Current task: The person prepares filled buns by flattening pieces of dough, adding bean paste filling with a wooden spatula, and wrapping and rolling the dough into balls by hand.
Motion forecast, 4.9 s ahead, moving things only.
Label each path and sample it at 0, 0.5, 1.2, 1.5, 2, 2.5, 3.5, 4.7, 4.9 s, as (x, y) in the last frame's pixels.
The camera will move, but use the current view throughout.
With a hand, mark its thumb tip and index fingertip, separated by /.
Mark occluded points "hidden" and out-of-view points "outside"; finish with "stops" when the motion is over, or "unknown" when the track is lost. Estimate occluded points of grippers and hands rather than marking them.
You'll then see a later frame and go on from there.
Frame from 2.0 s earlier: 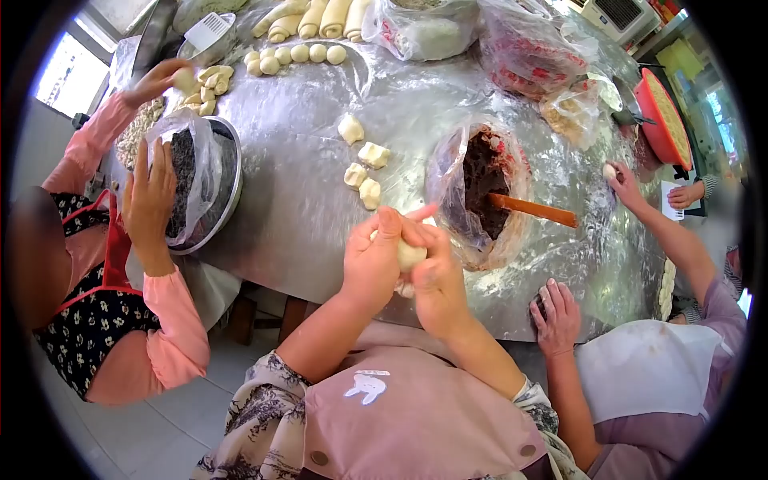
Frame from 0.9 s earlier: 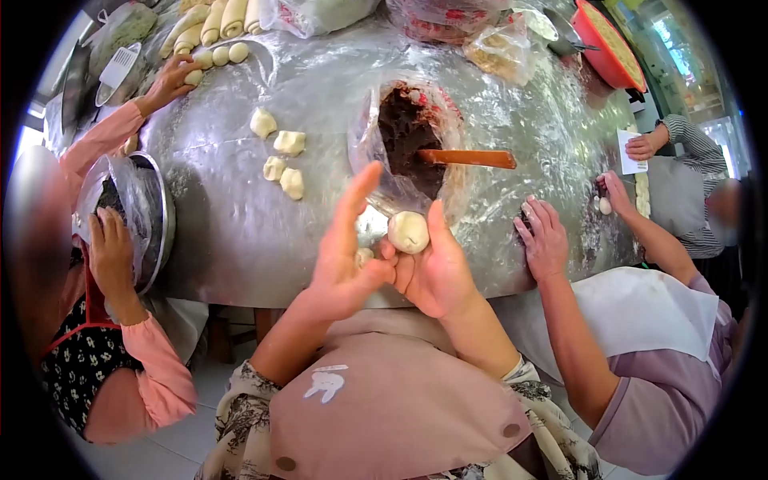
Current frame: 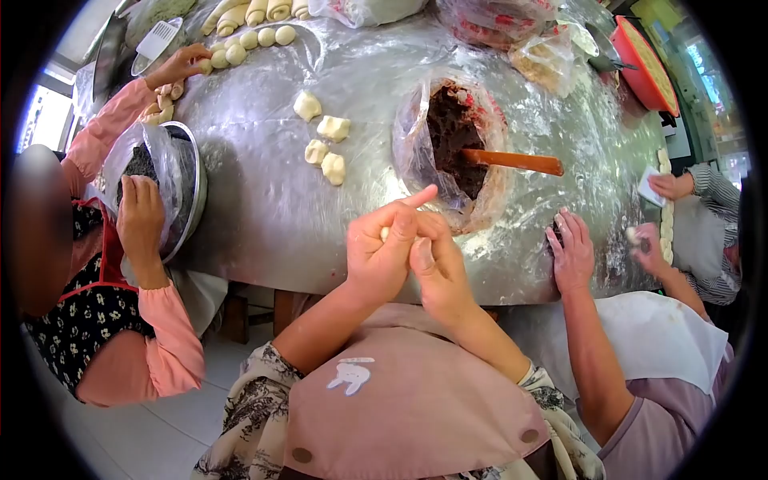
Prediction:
wooden spatula: (512, 161) (512, 161) (512, 161) (512, 161) (512, 161) (501, 176) (543, 193) (535, 154) (532, 156)
round dough ball: (390, 235) (471, 229) (547, 178) (563, 167) stops
pale dough piece: (316, 151) (316, 151) (293, 188) (284, 205) hidden hidden (407, 220) (442, 216) (440, 214)
left hand: (409, 214)/(432, 235) (399, 210)/(428, 174) (312, 171)/(318, 141) (274, 212)/(285, 196) (307, 211)/(317, 193) (331, 204)/(304, 164) (414, 224)/(423, 214) (452, 221)/(464, 212) (453, 220)/(464, 212)
right hand: (439, 243)/(403, 222) (493, 216)/(470, 221) (555, 153)/(573, 158) (560, 179)/(579, 175) (498, 172)/(511, 133) (470, 151)/(480, 153) (512, 169)/(521, 179) (503, 133)/(515, 140) (504, 138)/(515, 145)

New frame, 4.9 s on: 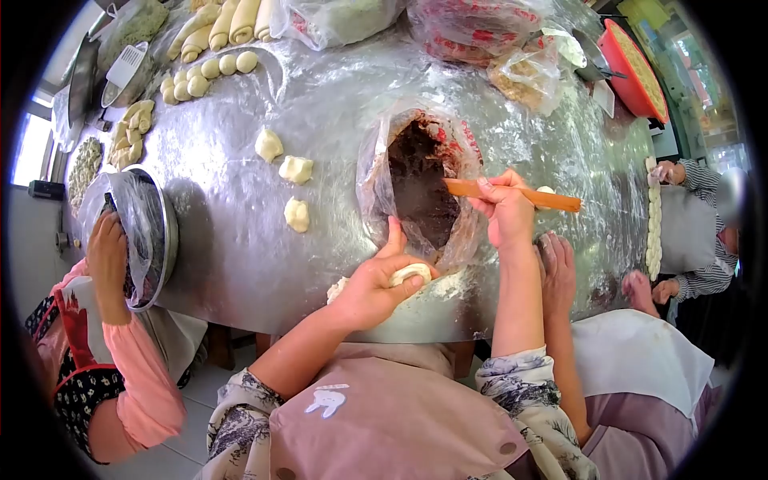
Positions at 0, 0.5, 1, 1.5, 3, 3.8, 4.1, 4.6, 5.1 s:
wooden spatula: (512, 194) (502, 203) (503, 233) (509, 229) (526, 246) (503, 255) (487, 243) (367, 373) (506, 236)
pale dough piece: (410, 275) (409, 280) (423, 278) (379, 258) (362, 264) (418, 276) (384, 261) (339, 260) (321, 257)
left hand: (424, 283)/(436, 273) (419, 286)/(435, 278) (433, 289)/(445, 279) (387, 259)/(398, 245) (374, 267)/(380, 243) (428, 287)/(437, 268) (400, 268)/(401, 247) (291, 235)/(351, 235) (297, 239)/(325, 224)
right hand: (482, 178)/(494, 186) (482, 187)/(492, 193) (462, 207)/(475, 216) (488, 206)/(500, 215) (488, 220)/(499, 230) (477, 225)/(486, 234) (476, 218)/(487, 225) (365, 334)/(366, 340) (467, 207)/(482, 219)

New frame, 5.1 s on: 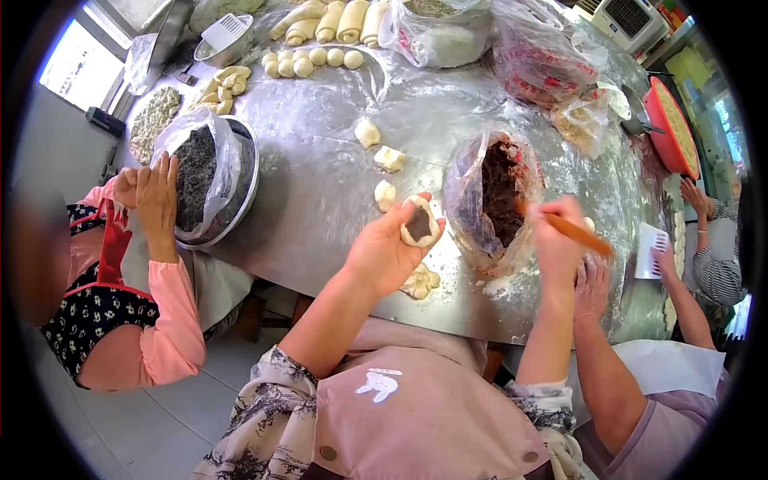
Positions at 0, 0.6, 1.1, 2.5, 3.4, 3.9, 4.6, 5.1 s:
wooden spatula: (564, 227) (543, 222) stops
pale dough piece: (419, 223) (456, 260) (455, 247) (436, 250) (406, 248) (411, 266) (421, 278) (424, 262)
left hand: (406, 202)/(426, 198) (457, 242)/(478, 242) (445, 238)/(467, 217) (335, 233)/(394, 179) (367, 210)/(402, 243) (380, 251)/(422, 232) (405, 247)/(438, 270) (418, 235)/(443, 241)
right hand: (535, 207)/(545, 217) (436, 295)/(469, 225) (486, 232)/(463, 223) (446, 225)/(438, 227) (415, 272)/(423, 213) (425, 275)/(412, 246) (445, 270)/(407, 267) (448, 265)/(417, 252)

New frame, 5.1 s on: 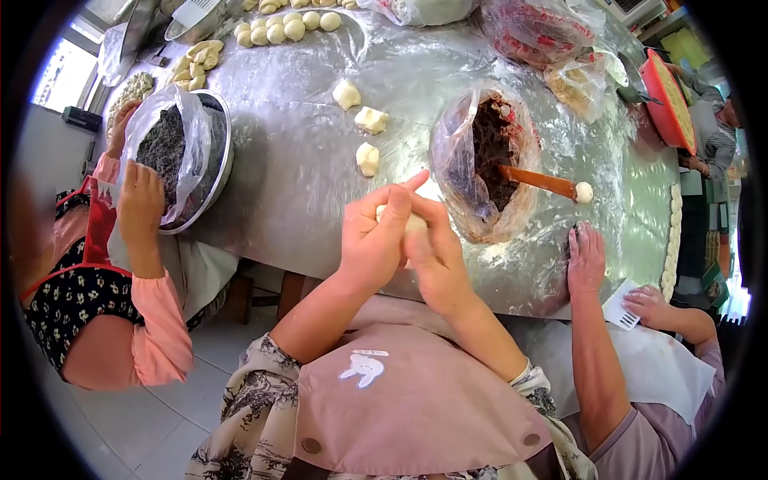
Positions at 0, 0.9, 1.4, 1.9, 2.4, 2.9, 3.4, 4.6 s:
wooden spatula: (539, 181) (539, 181) (539, 181) (539, 181) (539, 181) (539, 181) (539, 181) (583, 228)
pale dough piece: (408, 224) (417, 237) (615, 193) (601, 182) (588, 172) stops
pale dough piece: (367, 158) (367, 158) (367, 158) (367, 158) (366, 157) (361, 197) hidden (430, 237)
left hand: (397, 191)/(428, 199) (426, 208)/(447, 214) (406, 192)/(419, 182) (379, 200)/(396, 192) (374, 173)/(360, 138) (367, 200)/(370, 184) (370, 197)/(370, 166) (446, 232)/(451, 228)
right hand: (434, 224)/(399, 213) (454, 217)/(411, 231) (608, 181)/(616, 190) (582, 159)/(595, 166) (582, 217)/(580, 211) (552, 211)/(553, 204) (518, 193)/(533, 161) (578, 208)/(578, 214)

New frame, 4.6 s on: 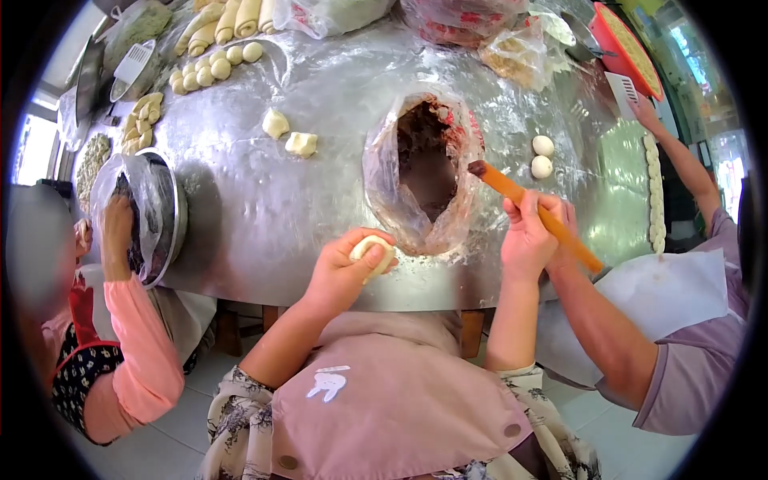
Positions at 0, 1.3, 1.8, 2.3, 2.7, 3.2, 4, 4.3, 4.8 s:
wooden spatula: (535, 214) (511, 209) (497, 208) (525, 195) (404, 281) (459, 256) (478, 166) stops
pale dough piece: (373, 253) (408, 251) (408, 250) (371, 222) (360, 207) (350, 208) (352, 222) (364, 230) (352, 217)
left hand: (382, 249)/(389, 241) (420, 253)/(423, 257) (419, 253)/(423, 252) (380, 214)/(389, 212) (323, 182)/(385, 192) (332, 189)/(357, 183) (333, 198)/(365, 194) (365, 221)/(385, 203) (336, 218)/(370, 186)
right hand: (526, 193)/(528, 198) (484, 181)/(492, 195) (479, 184)/(479, 191) (509, 176)/(513, 186) (379, 264)/(386, 261) (450, 251)/(462, 252) (412, 245)/(451, 218) (339, 264)/(361, 201) (400, 217)/(362, 165)

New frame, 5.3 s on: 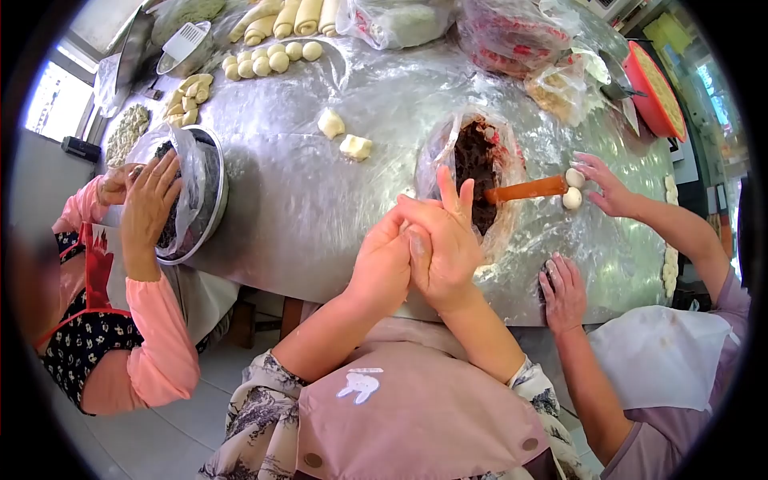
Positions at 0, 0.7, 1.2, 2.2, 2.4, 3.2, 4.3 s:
pale dough piece: (418, 231) (413, 247) (412, 244) (385, 246) (381, 248) (593, 233) (582, 212)
left hand: (417, 227)/(429, 202) (369, 269)/(426, 199) (381, 237)/(427, 207) (361, 247)/(394, 177) (364, 228)/(405, 198) (381, 208)/(397, 190) (381, 159)/(367, 124)
right hand: (416, 228)/(410, 209) (389, 242)/(388, 214) (422, 209)/(454, 148) (420, 235)/(386, 248) (400, 252)/(383, 243) (581, 220)/(587, 231) (512, 265)/(515, 265)

